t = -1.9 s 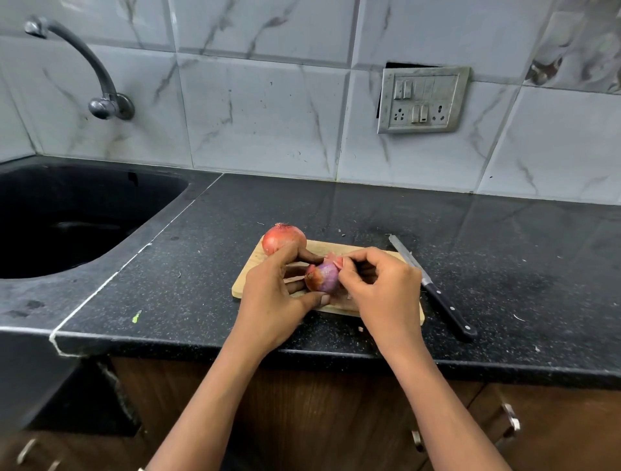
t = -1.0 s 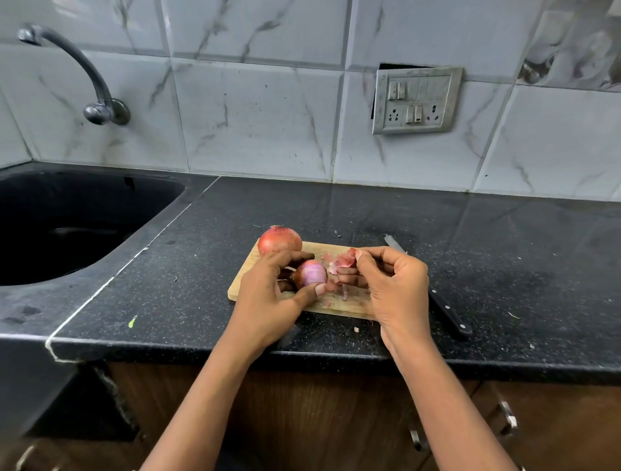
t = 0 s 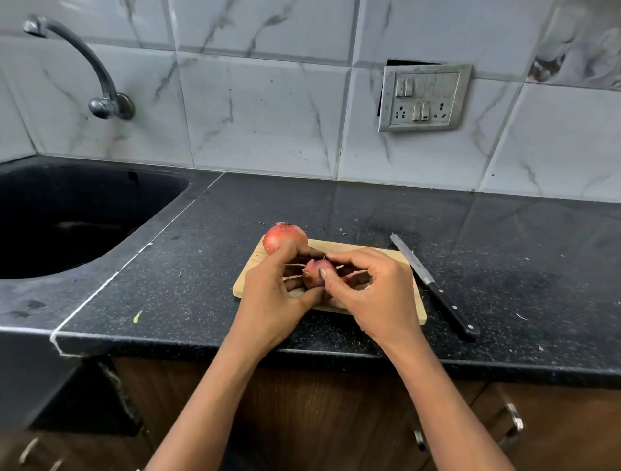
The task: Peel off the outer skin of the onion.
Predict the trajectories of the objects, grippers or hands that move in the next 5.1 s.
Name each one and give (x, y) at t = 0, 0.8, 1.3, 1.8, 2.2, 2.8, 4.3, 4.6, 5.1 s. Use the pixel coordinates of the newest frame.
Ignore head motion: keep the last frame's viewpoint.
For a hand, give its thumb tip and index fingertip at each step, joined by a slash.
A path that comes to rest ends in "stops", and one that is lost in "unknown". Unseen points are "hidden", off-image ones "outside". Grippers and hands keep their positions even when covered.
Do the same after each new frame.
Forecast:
left hand: (326, 289)/(321, 256) (327, 289)/(320, 261) (327, 289)/(318, 261) (330, 292)/(316, 262) (327, 287)/(315, 262) (330, 297)/(314, 264) (323, 292)/(310, 259) (329, 293)/(309, 259) (328, 291)/(309, 265)
right hand: (325, 266)/(327, 254) (333, 269)/(330, 264) (326, 270)/(327, 262) (336, 267)/(340, 267) (328, 270)/(331, 267) (345, 263)/(349, 263) (326, 267)/(327, 255) (329, 264)/(328, 257) (333, 267)/(332, 261)

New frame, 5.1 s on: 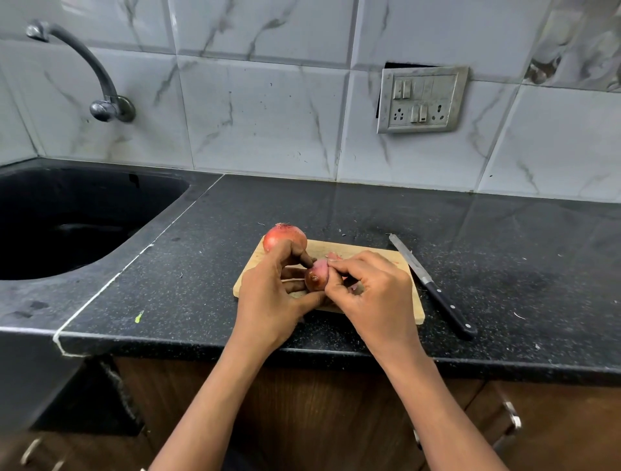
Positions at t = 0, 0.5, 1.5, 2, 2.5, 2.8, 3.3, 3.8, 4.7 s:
left hand: (328, 291)/(309, 265) (329, 295)/(309, 265) (331, 296)/(314, 262) (330, 300)/(314, 260) (319, 297)/(313, 256) (326, 296)/(315, 256) (329, 294)/(316, 257) (332, 300)/(317, 257) (337, 286)/(321, 257)
right hand: (332, 267)/(331, 261) (330, 269)/(329, 264) (330, 268)/(329, 265) (343, 259)/(345, 261) (369, 251)/(366, 252) (334, 262)/(335, 246) (328, 268)/(328, 257) (336, 265)/(341, 266) (366, 254)/(363, 247)

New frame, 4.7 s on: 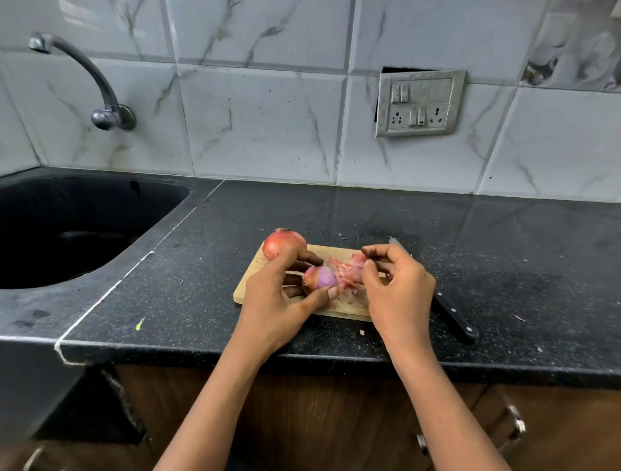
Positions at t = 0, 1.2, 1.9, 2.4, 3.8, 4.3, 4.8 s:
left hand: (337, 291)/(321, 262) (324, 304)/(318, 253) (317, 302)/(312, 258) (319, 302)/(314, 260) (321, 296)/(316, 258) stops
right hand: (365, 259)/(362, 251) (340, 262)/(337, 262) (355, 259)/(360, 237) (333, 273)/(325, 264) (330, 275)/(328, 276) (349, 262)/(344, 256) (366, 253)/(365, 244)

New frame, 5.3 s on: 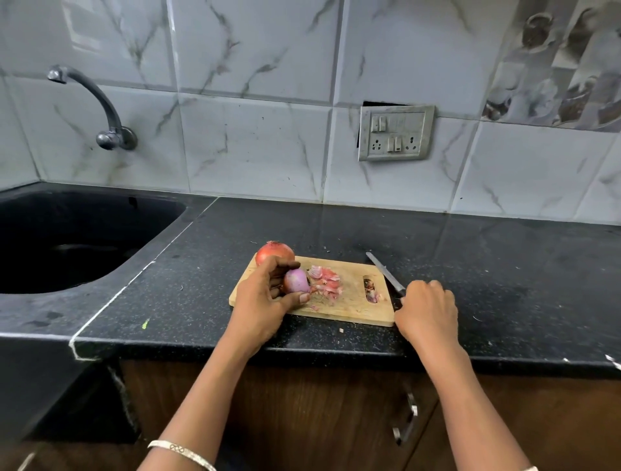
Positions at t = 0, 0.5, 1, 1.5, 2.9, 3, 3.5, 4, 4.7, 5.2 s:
black-handled knife: (403, 291) (325, 298) (321, 301) (317, 291) (317, 289) (320, 298) (320, 300) (323, 300) (327, 309) (345, 291)
left hand: (308, 298)/(297, 265) (307, 299)/(298, 267) (307, 299)/(301, 271) (307, 296)/(300, 269) (308, 299)/(307, 270) (311, 300)/(307, 270) (309, 301)/(306, 270) (308, 299)/(303, 267) (316, 298)/(313, 259) (310, 297)/(304, 266)
right hand: (403, 303)/(412, 293) (329, 297)/(323, 270) (322, 304)/(320, 274) (321, 297)/(314, 270) (317, 303)/(321, 263) (321, 314)/(324, 269) (322, 316)/(325, 280) (325, 308)/(322, 278) (327, 324)/(328, 311) (347, 282)/(340, 275)

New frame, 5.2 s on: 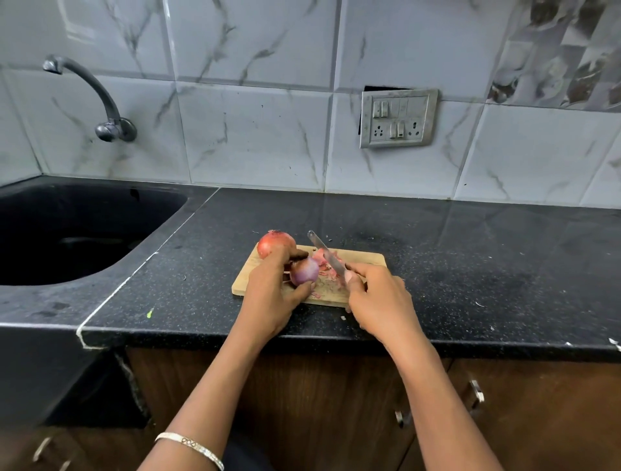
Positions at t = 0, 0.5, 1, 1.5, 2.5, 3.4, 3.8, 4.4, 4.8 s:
black-handled knife: (346, 278) (357, 267) (354, 270) (371, 264) (368, 273) stops
right hand: (349, 270)/(341, 263) (360, 268)/(359, 262) (357, 267)/(354, 259) (370, 269)/(371, 263) (319, 263)/(317, 262) (331, 267)/(323, 260) (315, 269)/(315, 265) (317, 270)/(315, 271) (339, 263)/(329, 251)

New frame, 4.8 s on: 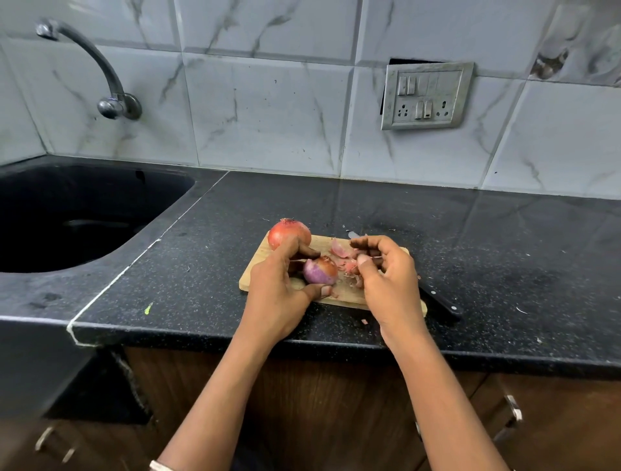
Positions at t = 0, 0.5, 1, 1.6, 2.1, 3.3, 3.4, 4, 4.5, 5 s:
left hand: (331, 291)/(315, 259) (318, 286)/(317, 255) (323, 287)/(316, 254) (325, 291)/(313, 257) (329, 293)/(309, 261) (333, 298)/(313, 259) (335, 296)/(312, 257) (335, 298)/(313, 258) (335, 295)/(316, 256) (325, 294)/(319, 246)
right hand: (360, 258)/(350, 244) (339, 262)/(334, 253) (332, 272)/(332, 265) (331, 269)/(333, 266) (329, 271)/(331, 271) (327, 270)/(328, 273) (333, 265)/(332, 266) (330, 268)/(331, 271) (329, 262)/(325, 265) (332, 253)/(327, 246)

